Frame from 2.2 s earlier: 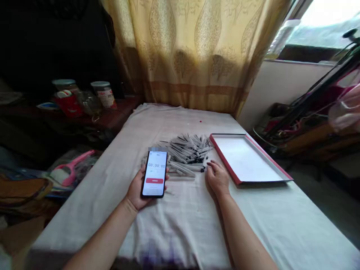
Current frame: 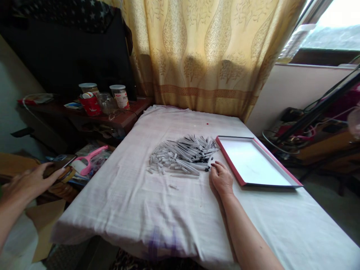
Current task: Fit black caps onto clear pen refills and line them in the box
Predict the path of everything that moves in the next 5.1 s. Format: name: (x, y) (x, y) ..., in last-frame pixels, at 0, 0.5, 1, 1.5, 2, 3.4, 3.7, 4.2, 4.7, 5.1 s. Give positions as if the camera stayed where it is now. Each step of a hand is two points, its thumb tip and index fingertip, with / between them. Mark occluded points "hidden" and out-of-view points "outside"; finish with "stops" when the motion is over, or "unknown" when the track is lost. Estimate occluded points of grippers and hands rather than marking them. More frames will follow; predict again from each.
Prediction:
pile of clear and black pen parts: (183, 155) (183, 155) (183, 150) (178, 149) (175, 152) stops
clear pen barrel: hidden hidden hidden hidden hidden (178, 164) (179, 159) stops
thin black ink refill: hidden hidden hidden hidden hidden hidden (204, 146) (206, 147) (210, 154) (209, 155)
right hand: (213, 167)/(210, 165) (217, 163)/(217, 157) (206, 141)/(211, 141) (190, 152)/(190, 147) (217, 165)/(212, 163) (202, 157)/(197, 157) (201, 154)/(200, 155) (213, 148)/(211, 150) (225, 149)/(224, 152) (225, 149)/(225, 153)

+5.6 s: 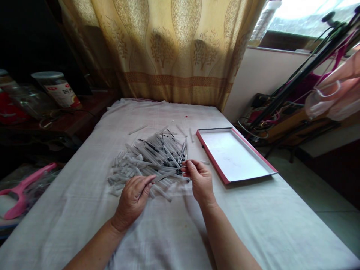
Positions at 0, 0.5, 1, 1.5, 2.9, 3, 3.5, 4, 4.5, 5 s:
thin black ink refill: (173, 172) (190, 163) (191, 163) (179, 169) hidden hidden hidden hidden hidden hidden
small black pen cap: hidden hidden hidden hidden hidden hidden (198, 173) (177, 174) stops
right hand: (188, 160)/(186, 162) (209, 155)/(209, 157) (211, 155)/(210, 158) (200, 158)/(200, 159) (175, 173)/(172, 163) (188, 167)/(183, 160) (202, 173)/(200, 173) (177, 175)/(175, 173) (177, 176)/(174, 172) (177, 175)/(174, 177)

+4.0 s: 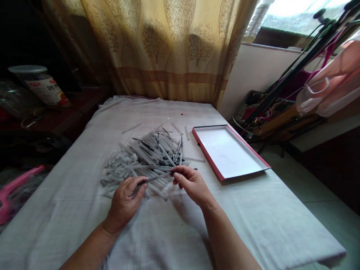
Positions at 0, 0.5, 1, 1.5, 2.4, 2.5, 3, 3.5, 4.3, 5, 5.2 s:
left hand: (146, 185)/(148, 179) (147, 185)/(149, 180) (146, 186)/(149, 181) (146, 185)/(149, 180) (143, 184)/(145, 179) (142, 183)/(144, 180) (144, 184)/(145, 180) (145, 183)/(146, 180) (143, 184)/(145, 179) (146, 184)/(148, 183) (140, 182)/(140, 179)
right hand: (173, 174)/(171, 172) (172, 175)/(170, 171) (173, 174)/(169, 176) (173, 175)/(170, 174) (177, 170)/(177, 178) (177, 171)/(175, 172) (177, 173)/(175, 169) (178, 171)/(175, 172) (177, 172)/(175, 174) (173, 175)/(173, 169) (170, 179)/(169, 178)

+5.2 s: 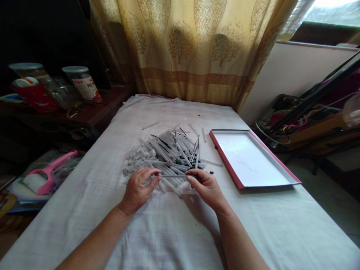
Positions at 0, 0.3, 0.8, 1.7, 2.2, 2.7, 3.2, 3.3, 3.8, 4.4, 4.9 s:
shallow red box with white inside: (251, 158) (251, 158) (251, 158) (251, 158) (251, 158) (251, 158) (250, 159) (249, 162) (249, 169) stops
pile of clear and black pen parts: (163, 156) (163, 156) (163, 156) (163, 156) (163, 156) (163, 156) (163, 156) (163, 156) (162, 155) (163, 147) (161, 148)
clear pen barrel: (173, 176) (180, 169) (178, 169) (173, 180) (173, 178) (227, 136) hidden hidden hidden hidden hidden
left hand: (159, 176)/(159, 173) (141, 166)/(138, 164) (148, 170)/(147, 166) (161, 182)/(165, 179) (162, 179)/(165, 176) (157, 172)/(160, 164) (158, 172)/(161, 166) (158, 172)/(161, 167) (170, 190)/(175, 169) (171, 163)/(174, 148) (161, 181)/(166, 169)
right hand: (188, 177)/(185, 176) (193, 171)/(191, 170) (191, 173)/(188, 171) (185, 181)/(180, 180) (183, 180)/(178, 180) (233, 141)/(232, 139) (216, 149)/(214, 146) (215, 152)/(213, 149) (197, 167)/(197, 155) (180, 159)/(185, 145) (190, 163)/(189, 163)

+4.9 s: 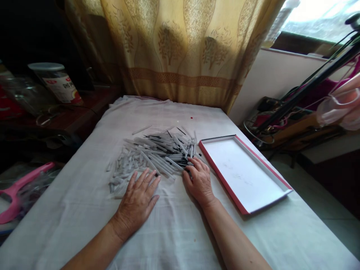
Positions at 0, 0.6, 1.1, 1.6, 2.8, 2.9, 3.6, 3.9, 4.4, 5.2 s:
clear pen barrel: hidden (166, 183) (172, 170) (169, 170) (173, 174) (173, 174) (173, 175) (172, 174) (170, 178) (175, 180)
thin black ink refill: hidden hidden hidden (187, 154) (201, 167) (197, 168) (181, 173) hidden hidden hidden
left hand: (155, 194)/(160, 179) (157, 192)/(163, 179) (165, 180)/(165, 177) (162, 177)/(164, 172) (166, 178)/(169, 172) (166, 179)/(169, 173) (168, 180)/(168, 176) (166, 178)/(166, 174) (164, 184)/(165, 179) (167, 185)/(168, 181)
right hand: (185, 170)/(184, 170) (177, 183)/(173, 183) (191, 169)/(188, 164) (188, 154)/(183, 151) (212, 163)/(215, 161) (209, 164)/(212, 162) (185, 176)/(180, 167) (199, 172)/(194, 163) (195, 180)/(192, 178) (191, 177)/(188, 175)

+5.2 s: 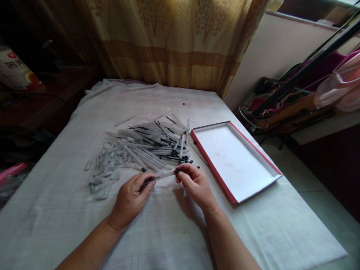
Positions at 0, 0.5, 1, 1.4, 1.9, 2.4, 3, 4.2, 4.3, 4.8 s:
left hand: (153, 182)/(156, 177) (154, 183)/(157, 177) (154, 184)/(157, 177) (155, 184)/(157, 179) (155, 184)/(156, 179) (154, 184)/(156, 179) (155, 185)/(156, 179) (145, 178)/(147, 180) stops

